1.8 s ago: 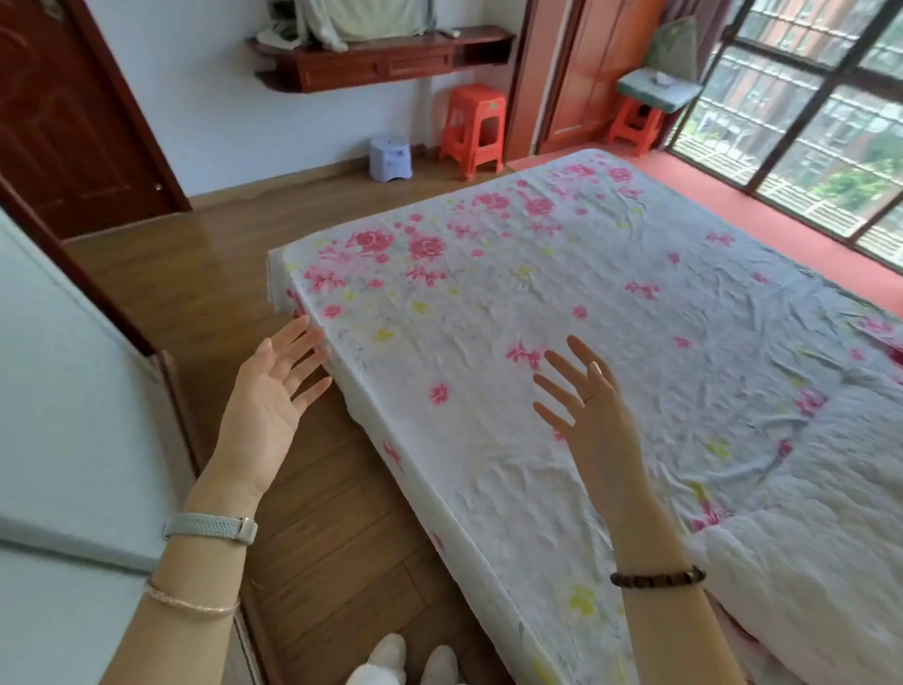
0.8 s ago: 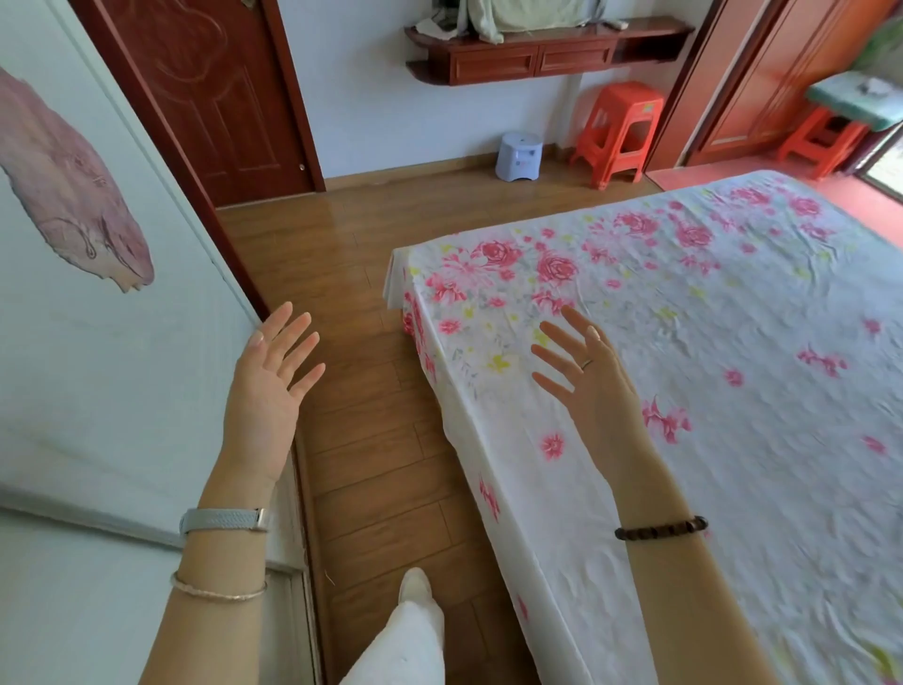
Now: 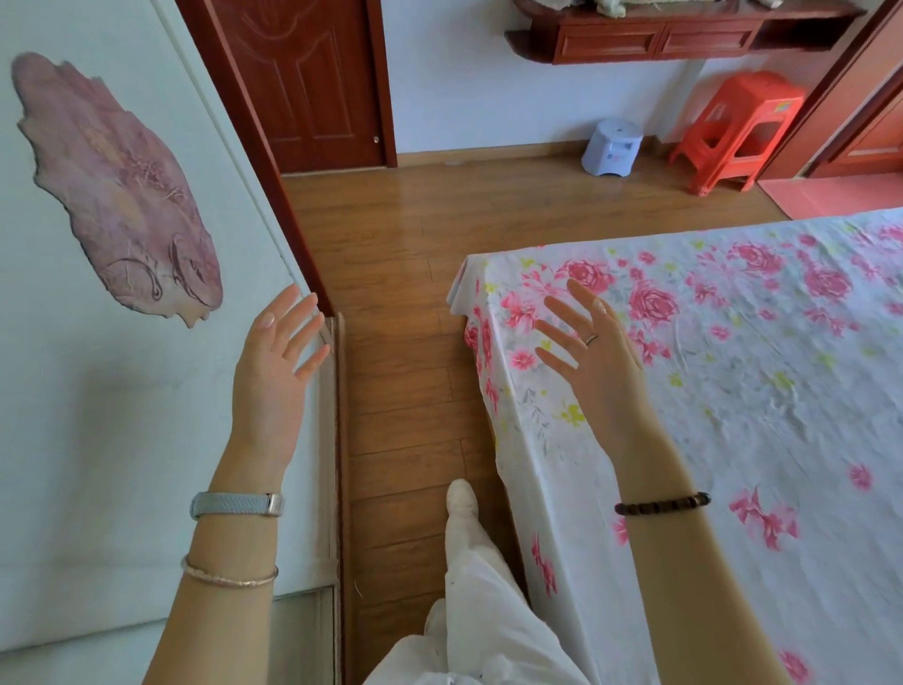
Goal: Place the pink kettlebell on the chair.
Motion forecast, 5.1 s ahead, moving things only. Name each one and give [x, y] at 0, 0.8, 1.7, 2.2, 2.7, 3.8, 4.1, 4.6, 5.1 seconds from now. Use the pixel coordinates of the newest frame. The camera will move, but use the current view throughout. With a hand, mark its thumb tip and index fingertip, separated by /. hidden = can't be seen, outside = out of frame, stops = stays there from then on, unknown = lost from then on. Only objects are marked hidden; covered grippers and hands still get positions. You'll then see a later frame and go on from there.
left hand: [272, 312]/[300, 286] [312, 134]/[331, 123] [323, 5]/[344, 5] outside outside outside outside outside outside
right hand: [588, 299]/[565, 281] [522, 136]/[505, 132] [483, 37]/[476, 35] [493, 21]/[487, 19] outside outside outside outside outside

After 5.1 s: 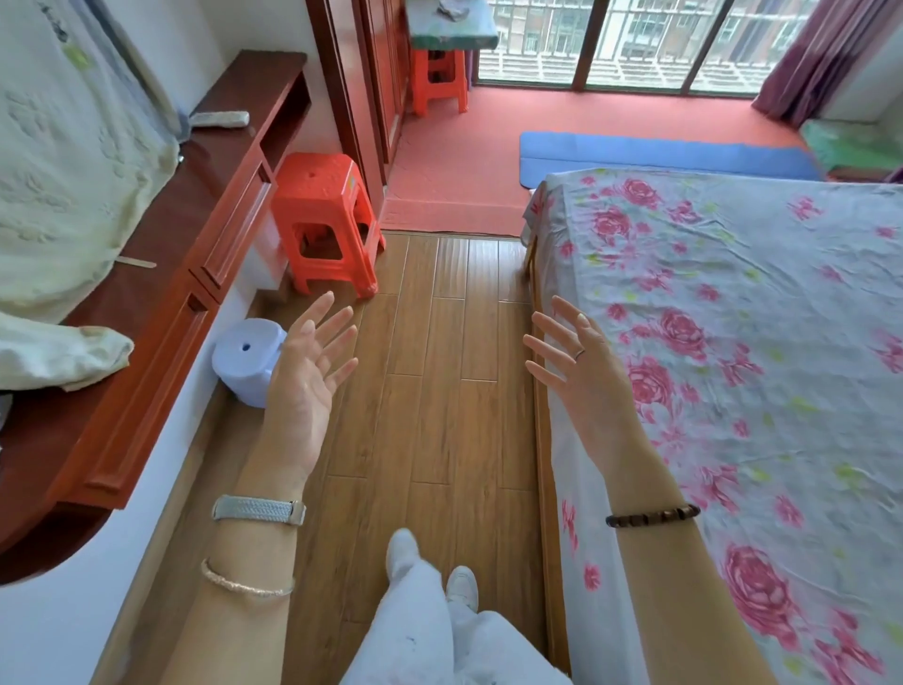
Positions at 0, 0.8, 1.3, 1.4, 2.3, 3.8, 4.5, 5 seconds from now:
left hand: [314, 318]/[336, 291] [345, 114]/[362, 108] [350, 65]/[370, 71] [365, 58]/[384, 64] outside outside outside outside
right hand: [579, 318]/[553, 297] [528, 142]/[516, 137] [513, 68]/[510, 86] [526, 78]/[516, 79] outside/[551, 15] outside outside outside

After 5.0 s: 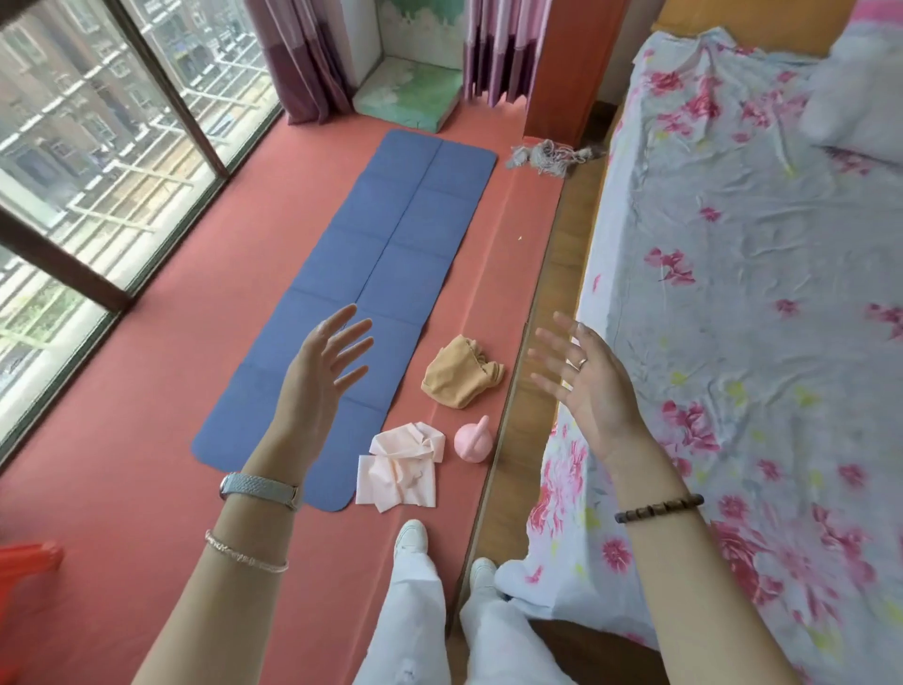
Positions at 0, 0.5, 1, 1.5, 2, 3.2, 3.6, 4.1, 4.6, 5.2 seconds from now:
pink kettlebell: [474, 441] [474, 441] [474, 441] [474, 441] [471, 440] [446, 448] [399, 455] [351, 470] [311, 529] [145, 609]
left hand: [326, 324]/[358, 306] [369, 306]/[393, 304] [426, 375]/[434, 369] [461, 422]/[462, 412] [472, 446]/[472, 438] [445, 456]/[444, 452] [395, 465]/[395, 461] [335, 488]/[344, 478] [284, 559]/[293, 538] [88, 653]/[100, 625]
right hand: [573, 327]/[550, 314] [542, 346]/[534, 333] [515, 381]/[512, 371] [497, 414]/[496, 409] [484, 417]/[489, 417] [462, 432]/[458, 436] [410, 427]/[417, 448] [332, 464]/[369, 475] [316, 525]/[316, 515] [130, 606]/[135, 596]

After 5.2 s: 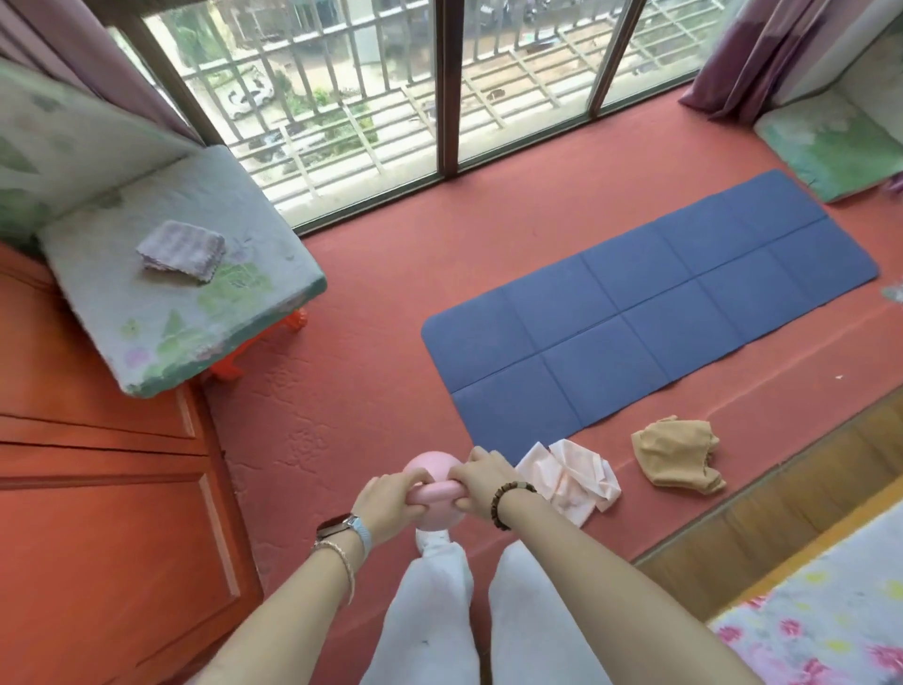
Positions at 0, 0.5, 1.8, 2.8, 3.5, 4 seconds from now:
pink kettlebell: [435, 489] [391, 407] [393, 164] [488, 50] [618, 36] outside
left hand: [417, 505]/[427, 487] [379, 418]/[388, 403] [371, 160]/[390, 160] [484, 55]/[492, 60] [611, 35]/[623, 42] [678, 2]/[687, 11]
right hand: [456, 495]/[451, 482] [415, 414]/[408, 405] [407, 169]/[404, 171] [501, 62]/[495, 47] [624, 43]/[622, 48] [682, 12]/[681, 2]

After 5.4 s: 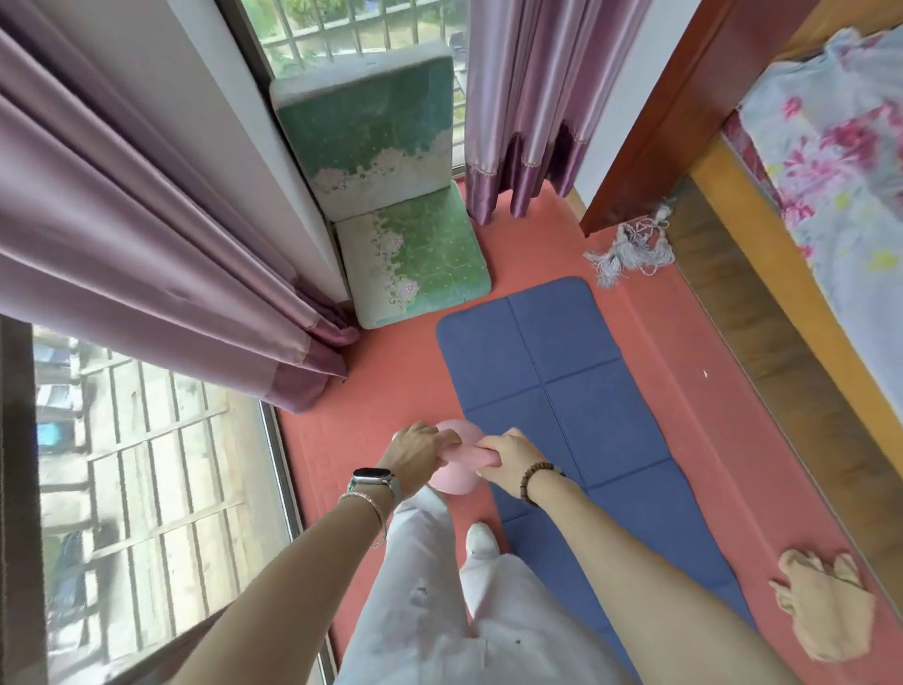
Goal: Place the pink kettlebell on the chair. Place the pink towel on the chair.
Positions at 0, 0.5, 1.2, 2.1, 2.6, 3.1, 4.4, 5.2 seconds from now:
pink kettlebell: [457, 456] [403, 354] [392, 279] [394, 222] [403, 214] [402, 206] stops
left hand: [441, 452]/[454, 435] [383, 339]/[400, 329] [378, 243]/[390, 238] [380, 188]/[386, 182] [385, 192]/[393, 186] [390, 188]/[395, 182] [381, 189]/[384, 180] [347, 68]/[355, 66]
right hand: [480, 467]/[473, 451] [423, 354]/[416, 341] [411, 254]/[403, 247] [406, 192]/[396, 188] [410, 190]/[403, 185] [408, 188]/[403, 182] [411, 190]/[408, 178] [451, 74]/[444, 74]

